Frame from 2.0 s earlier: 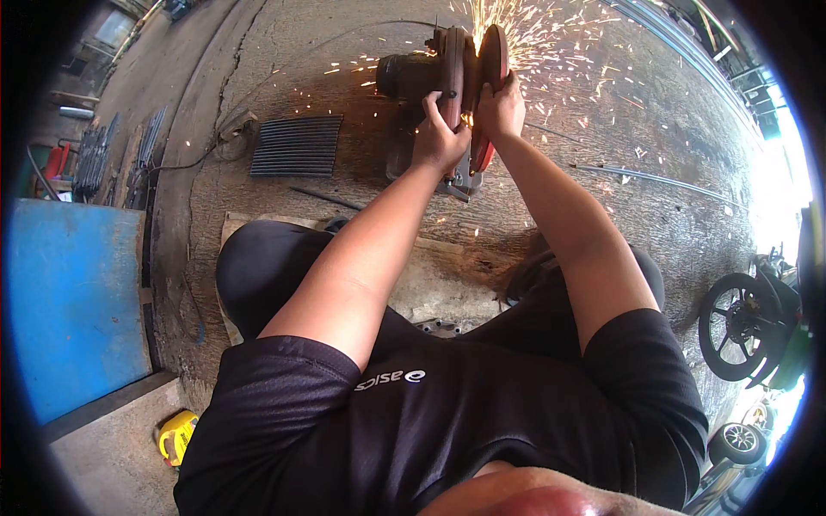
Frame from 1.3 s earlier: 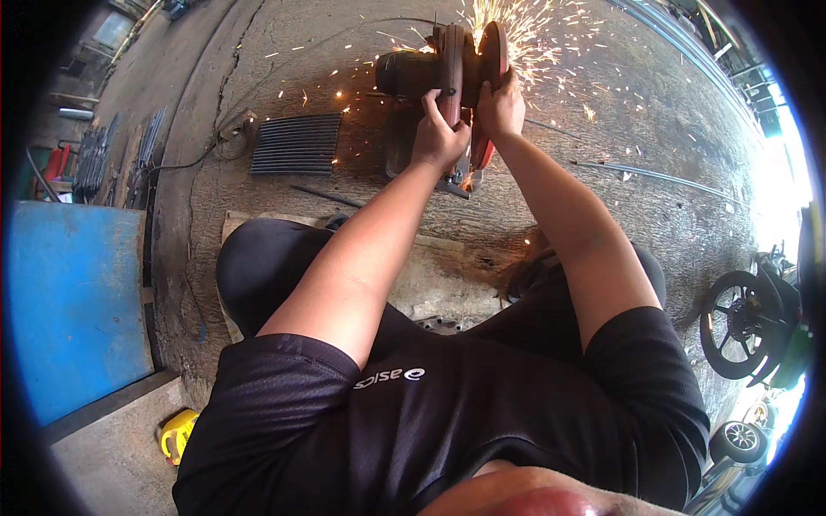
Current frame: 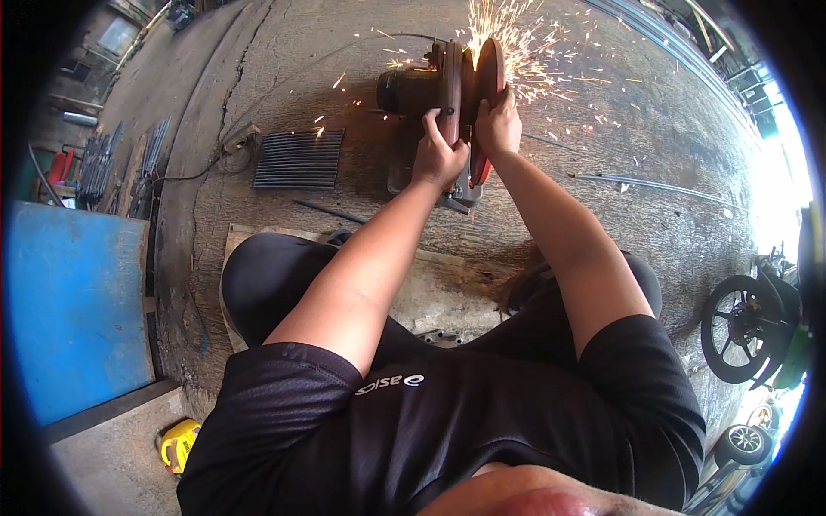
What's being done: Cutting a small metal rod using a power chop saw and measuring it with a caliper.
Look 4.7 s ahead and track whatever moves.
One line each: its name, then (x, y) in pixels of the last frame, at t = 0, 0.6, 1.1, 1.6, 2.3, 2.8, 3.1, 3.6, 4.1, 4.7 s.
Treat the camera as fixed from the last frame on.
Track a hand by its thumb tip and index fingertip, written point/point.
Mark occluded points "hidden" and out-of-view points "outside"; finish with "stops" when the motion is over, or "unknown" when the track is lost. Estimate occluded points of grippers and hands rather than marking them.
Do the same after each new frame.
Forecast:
red chop saw head: (453, 93) (452, 94) (451, 94) (450, 95) (452, 95) (451, 98) (453, 101) (454, 102) (457, 98) (467, 37)
left hand: (459, 140)/(439, 109) (459, 141)/(438, 110) (457, 143)/(437, 113) (459, 142)/(438, 112) (459, 144)/(438, 114) (457, 154)/(436, 123) (456, 156)/(436, 126) (459, 152)/(435, 126) (462, 166)/(437, 168) (464, 35)/(449, 35)
right hand: (486, 101)/(508, 86) (485, 101)/(508, 87) (486, 102)/(507, 88) (485, 103)/(508, 88) (485, 105)/(511, 88) (483, 112)/(508, 94) (483, 116)/(509, 98) (481, 117)/(509, 100) (480, 150)/(493, 143) (505, 13)/(517, 14)

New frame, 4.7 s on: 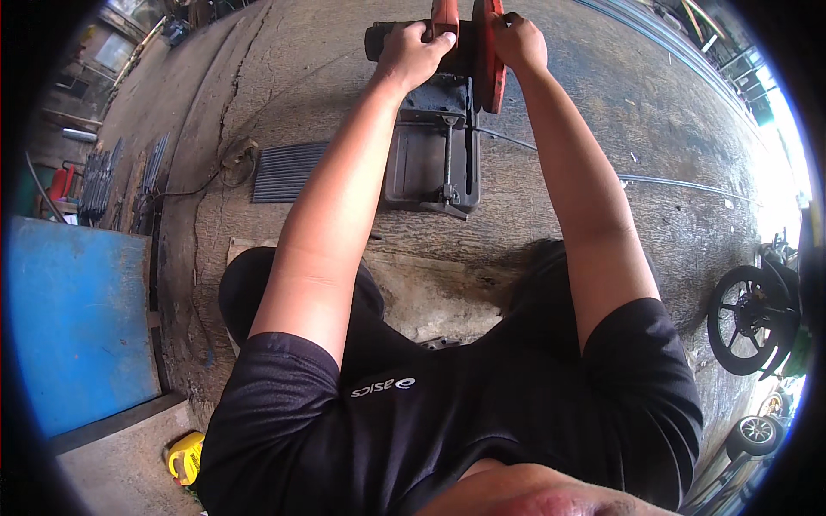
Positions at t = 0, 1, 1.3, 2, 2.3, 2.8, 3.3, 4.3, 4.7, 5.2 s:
red chop saw head: (452, 41) (444, 84) stops
left hand: (450, 39)/(436, 41) (426, 228)/(422, 200) (432, 245)/(427, 218) (426, 234)/(435, 205) (431, 259)/(450, 238) (432, 239)/(438, 200) (447, 249)/(456, 217) (441, 270)/(442, 257) (438, 247)/(448, 218) (449, 251)/(453, 223)
right hand: (491, 15)/(503, 15) (448, 217)/(465, 221) (452, 221)/(456, 219) (479, 243)/(466, 245) (478, 247)/(469, 249) (482, 255)/(481, 255) stops

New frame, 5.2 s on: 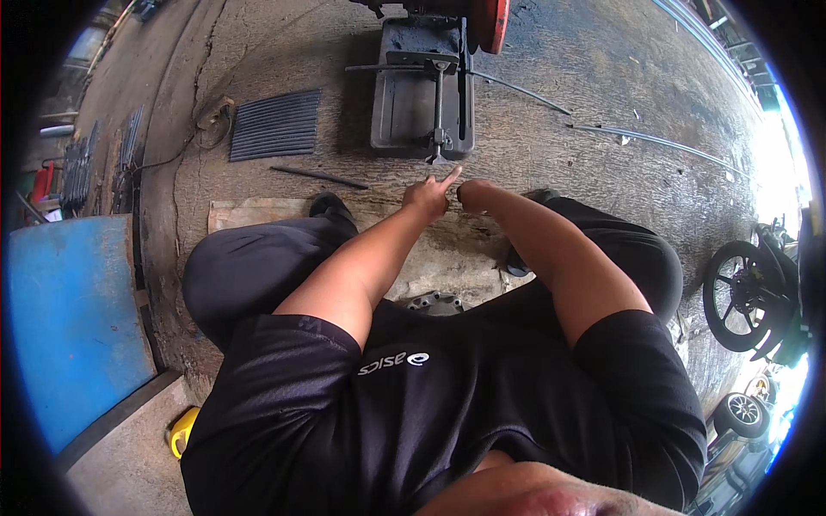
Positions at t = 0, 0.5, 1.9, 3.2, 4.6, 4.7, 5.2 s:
short metal rod: (401, 67) (401, 67) (401, 67) (404, 73) (429, 41) (461, 29) (469, 52)
left hand: (441, 200)/(445, 171) (432, 204)/(434, 191) (420, 214)/(423, 199) (377, 74)/(376, 92) outside outside outside
right hand: (474, 208)/(472, 206) (469, 210)/(470, 208) (473, 206)/(473, 205) (386, 89)/(390, 90) (421, 74)/(436, 76) (450, 66)/(457, 59) (478, 94)/(459, 95)

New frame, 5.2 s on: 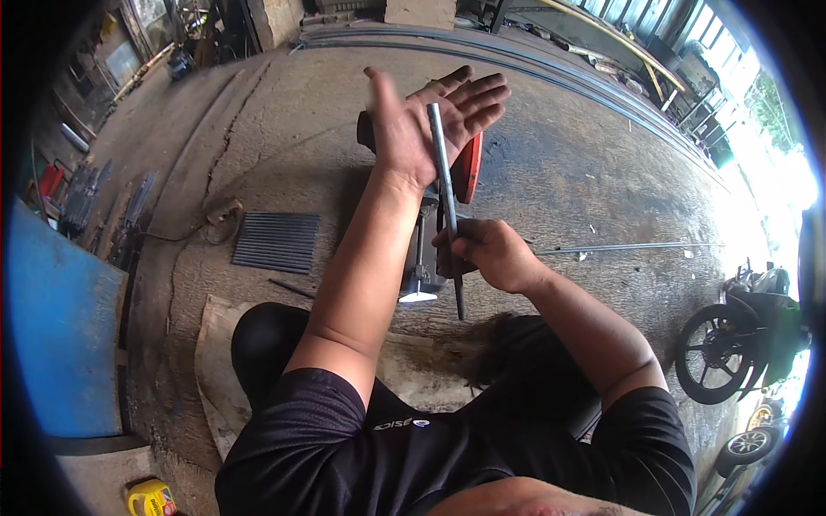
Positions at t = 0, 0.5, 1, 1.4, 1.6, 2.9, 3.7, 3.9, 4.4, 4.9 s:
red chop saw head: (465, 163) (465, 163) (465, 163) (465, 163) (465, 163) (465, 163) (465, 163) (465, 163) (528, 155) (466, 139)
short metal rod: (449, 213) (437, 219) (542, 151) (524, 162) (489, 163) (456, 245) (524, 235) (534, 246) (465, 242) (461, 246)
left hand: (364, 77)/(478, 76) (357, 85)/(468, 84) (401, 116)/(466, 120) (507, 163)/(511, 151) (482, 142)/(479, 145) (381, 113)/(484, 123) (522, 216)/(532, 223) (523, 203)/(529, 209) (483, 97)/(485, 94) (435, 84)/(415, 87)
right hand: (454, 244)/(440, 245) (435, 262)/(440, 255) (562, 142)/(546, 144) (543, 158)/(522, 162) (503, 181)/(494, 201) (454, 265)/(453, 262) (528, 238)/(520, 231) (542, 233)/(532, 232) (463, 230)/(463, 233) (460, 232)/(456, 238)

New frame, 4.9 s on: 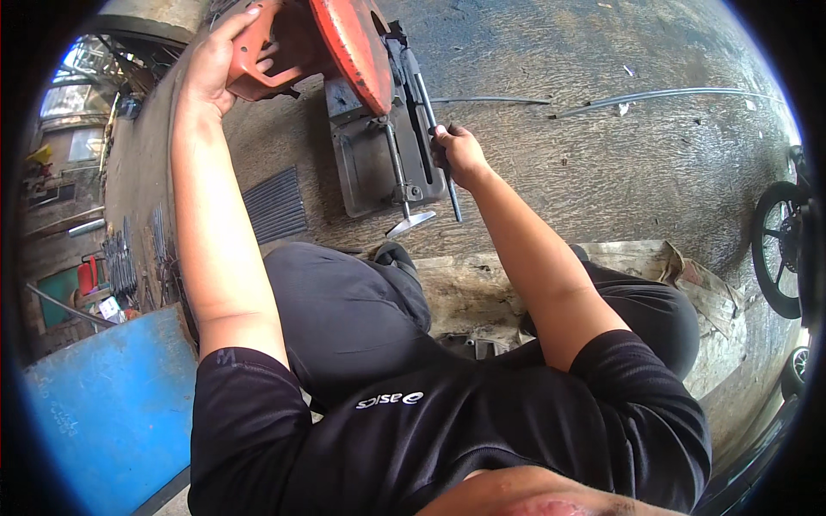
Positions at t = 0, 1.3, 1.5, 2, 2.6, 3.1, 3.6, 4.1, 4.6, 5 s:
short metal rod: (439, 146) (424, 165) (423, 163) (421, 161) (427, 153) (424, 154) (420, 158) (417, 157) (430, 156) (419, 163)
left hand: (249, 11)/(255, 20) (250, 24)/(264, 17) (252, 25)/(263, 19) (250, 27)/(262, 18) stops
right hand: (435, 128)/(433, 136) (416, 138)/(414, 149) (414, 136)/(414, 147) (409, 140)/(412, 146) (409, 143)/(425, 143) (406, 145)/(417, 144) (412, 139)/(413, 151) (410, 135)/(407, 149) (418, 130)/(419, 140) (410, 134)/(407, 148)

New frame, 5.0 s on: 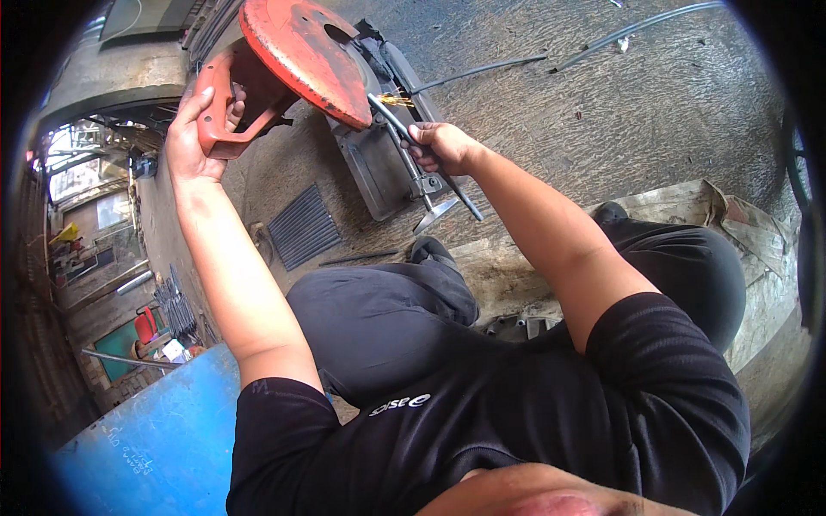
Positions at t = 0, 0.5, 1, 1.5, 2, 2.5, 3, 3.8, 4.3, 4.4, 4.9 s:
short metal rod: (425, 155) (429, 152) (429, 143) (431, 143) (428, 149) (424, 154) (430, 143) (430, 133) (428, 131) (428, 131) (426, 145)
right hand: (408, 129)/(408, 143) (406, 128)/(412, 137) (404, 136)/(414, 129) (409, 132)/(416, 119) (409, 125)/(411, 139) (407, 129)/(407, 146) (407, 129)/(413, 133) (401, 128)/(418, 129) (408, 130)/(422, 115) (408, 130)/(421, 115) (403, 127)/(410, 131)

